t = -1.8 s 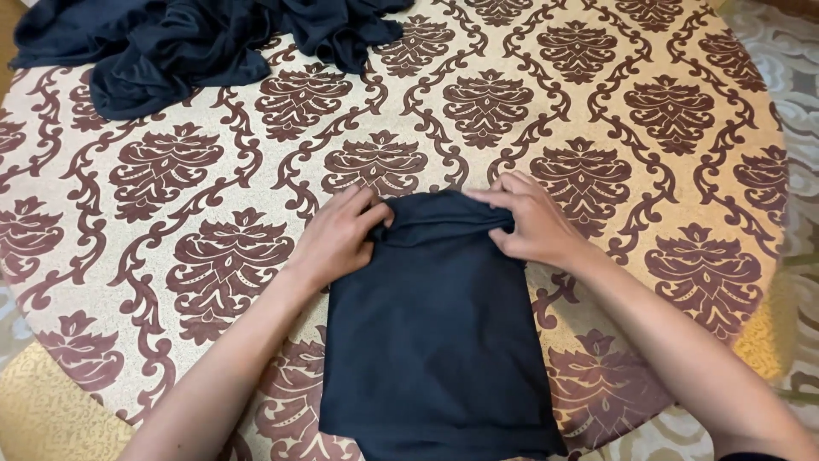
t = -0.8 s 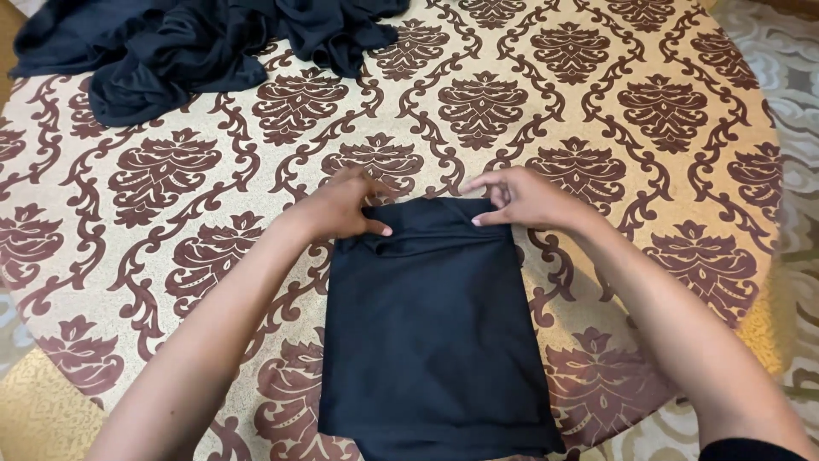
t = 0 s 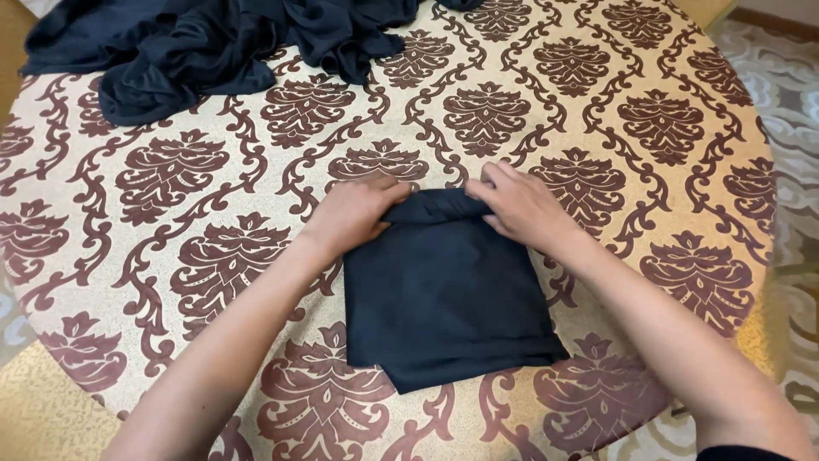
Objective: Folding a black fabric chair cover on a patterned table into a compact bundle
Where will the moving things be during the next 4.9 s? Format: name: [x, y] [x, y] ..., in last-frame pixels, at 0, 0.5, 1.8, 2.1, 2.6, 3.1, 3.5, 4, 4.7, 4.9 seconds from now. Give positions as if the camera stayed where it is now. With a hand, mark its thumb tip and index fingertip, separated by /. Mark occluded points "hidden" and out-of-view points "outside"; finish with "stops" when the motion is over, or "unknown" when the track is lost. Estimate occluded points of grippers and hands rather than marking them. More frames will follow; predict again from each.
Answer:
black fabric chair cover: [445, 289] [445, 288] [448, 291] [451, 298] [449, 298] [452, 309] [455, 315] [462, 324] [461, 330] [465, 338]
left hand: [382, 226]/[408, 193] [386, 221]/[401, 212] [380, 257]/[402, 228] [380, 280]/[392, 252] [397, 279]/[400, 235] [392, 307]/[409, 257] [393, 304]/[422, 269] [408, 325]/[422, 279] [414, 357]/[413, 301] [419, 362]/[415, 315]
right hand: [489, 218]/[476, 194] [500, 212]/[486, 206] [503, 243]/[493, 220] [500, 257]/[487, 239] [495, 257]/[469, 217] [491, 293]/[489, 270] [500, 310]/[472, 259] [517, 311]/[478, 282] [515, 339]/[484, 300] [518, 347]/[479, 302]

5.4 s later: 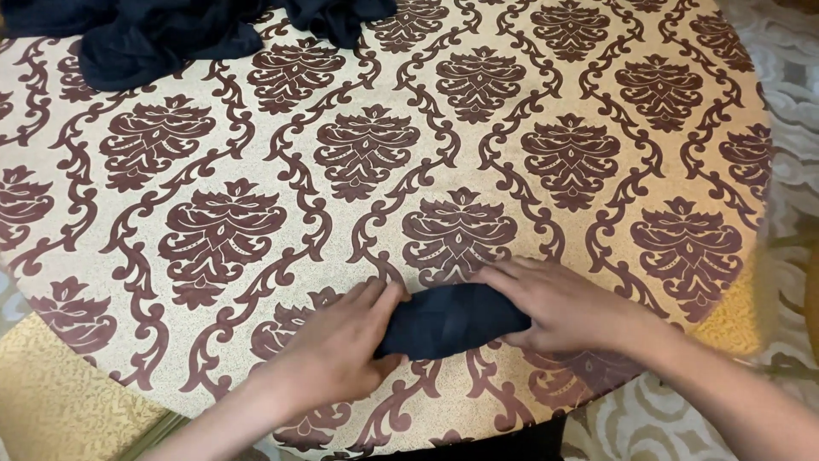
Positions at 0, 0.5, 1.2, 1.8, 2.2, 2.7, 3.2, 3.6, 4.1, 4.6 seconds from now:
black fabric chair cover: [448, 320] [456, 352] [446, 345] [447, 354] [449, 354] [453, 329] [465, 234] [580, 123] [582, 122] [606, 133]
left hand: [403, 366]/[403, 315] [403, 415]/[414, 329] [369, 346]/[403, 315] [369, 363]/[403, 320] [350, 371]/[392, 330] [338, 357]/[409, 295] [371, 268]/[378, 218] [340, 240]/[346, 215] stops
right hand: [501, 349]/[470, 281] [502, 382]/[480, 323] [507, 381]/[472, 304] [520, 361]/[469, 312] [518, 372]/[471, 309] [529, 360]/[482, 291] [543, 275]/[507, 215] [617, 179]/[620, 129] [616, 180]/[620, 135] [635, 187]/[677, 138]

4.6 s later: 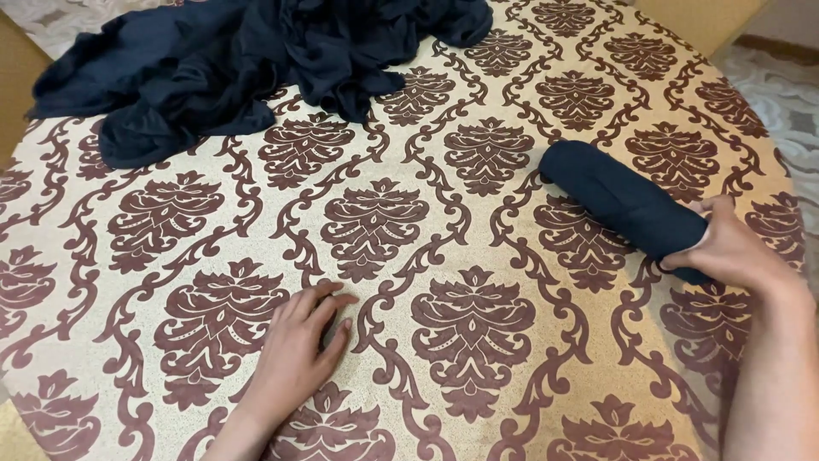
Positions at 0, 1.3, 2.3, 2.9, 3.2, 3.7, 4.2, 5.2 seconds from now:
black fabric chair cover: [624, 206] [650, 194] [653, 202] [655, 202] [653, 200] [649, 195] [652, 154] [667, 155]
left hand: [349, 327]/[355, 301] [348, 327]/[354, 301] [349, 327]/[356, 304] [351, 332]/[356, 306] [352, 332]/[358, 306] [351, 330]/[356, 305] [351, 331]/[357, 308] [361, 184]/[356, 177]
right hand: [661, 264]/[702, 212] [663, 232]/[705, 178] [639, 220]/[648, 173] [637, 159]/[657, 150] [655, 149]/[662, 152] [638, 213]/[655, 162] [646, 173]/[666, 121] [530, 227]/[532, 196]

